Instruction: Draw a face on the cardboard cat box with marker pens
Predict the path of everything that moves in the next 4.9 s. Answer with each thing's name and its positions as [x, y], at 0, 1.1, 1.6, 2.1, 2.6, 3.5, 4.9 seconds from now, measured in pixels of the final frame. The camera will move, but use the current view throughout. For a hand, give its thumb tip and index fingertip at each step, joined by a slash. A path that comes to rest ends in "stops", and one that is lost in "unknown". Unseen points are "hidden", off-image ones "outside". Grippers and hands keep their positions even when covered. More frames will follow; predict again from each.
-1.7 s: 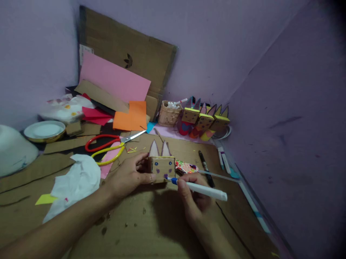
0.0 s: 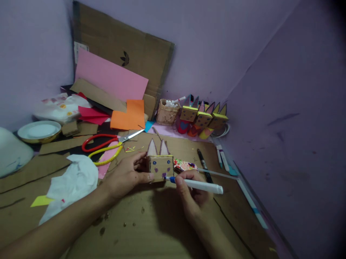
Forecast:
cardboard cat box: [161, 168] [153, 157] [153, 156] [158, 155] [154, 151] stops
white marker with dark blue band: [196, 185] [210, 178] [204, 182] [196, 189] [201, 179] [186, 187] [167, 167]
white marker cap: hidden hidden hidden hidden [121, 166] [148, 186] hidden
left hand: [157, 175]/[159, 155] [147, 167]/[144, 141] [150, 166]/[147, 143] [158, 166]/[156, 145] [119, 160]/[119, 159] [151, 190]/[153, 190] unknown
right hand: [178, 177]/[177, 183] [197, 167]/[189, 158] [188, 176]/[181, 165] [180, 180]/[174, 171] [213, 168]/[183, 169] [186, 178]/[178, 186] [199, 169]/[193, 174]

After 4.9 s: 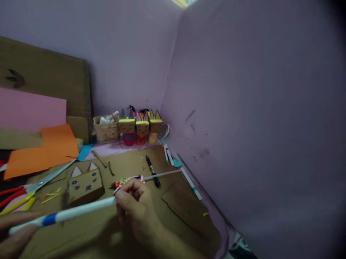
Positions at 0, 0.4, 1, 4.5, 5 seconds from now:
white marker with dark blue band: [73, 213] [54, 123] [98, 118] [92, 118] [92, 118]
white marker with teal band: [191, 183] [191, 183] [191, 183] [188, 179] [194, 177]
right hand: [115, 195]/[121, 198] [117, 194]/[120, 204] [111, 198]/[115, 206] [195, 190]/[194, 191] [200, 188]/[200, 194]

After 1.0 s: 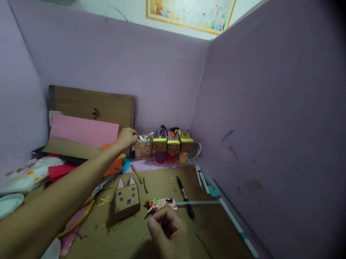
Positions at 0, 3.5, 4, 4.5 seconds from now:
white marker with teal band: [238, 227] [231, 217] [240, 215] [237, 221]
right hand: [148, 218]/[150, 228] [243, 235]/[242, 236] [252, 236]/[253, 245] [246, 237]/[246, 246]

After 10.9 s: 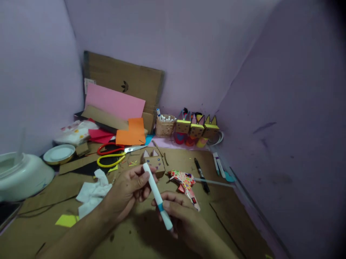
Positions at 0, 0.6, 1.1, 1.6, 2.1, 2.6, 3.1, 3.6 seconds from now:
white marker with teal band: [158, 196] [186, 193] [177, 232] [180, 184] [173, 204] [173, 202] [171, 198] [172, 200]
left hand: [156, 175]/[157, 174] [96, 133]/[95, 134] unknown
right hand: [160, 201]/[151, 207] [179, 192]/[172, 195] [155, 248]/[145, 239] [183, 178]/[170, 183] [166, 198]/[165, 207] [164, 198]/[164, 204] [171, 187]/[164, 198] [167, 192]/[165, 202]

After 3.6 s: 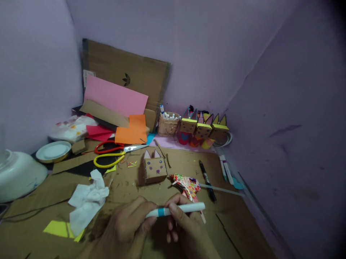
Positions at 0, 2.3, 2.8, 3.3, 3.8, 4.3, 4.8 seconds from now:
cardboard cat box: [155, 168] [155, 168] [155, 168] [155, 168] [155, 168] [158, 175] [159, 180]
white marker with teal band: [176, 209] [162, 219] stops
white marker with purple band: [228, 170] [198, 186] [204, 187] [211, 188] [206, 170] [200, 187] [197, 204]
left hand: [152, 217]/[160, 219] [144, 209]/[153, 196] unknown
right hand: [170, 201]/[167, 212] [215, 190]/[204, 182] unknown

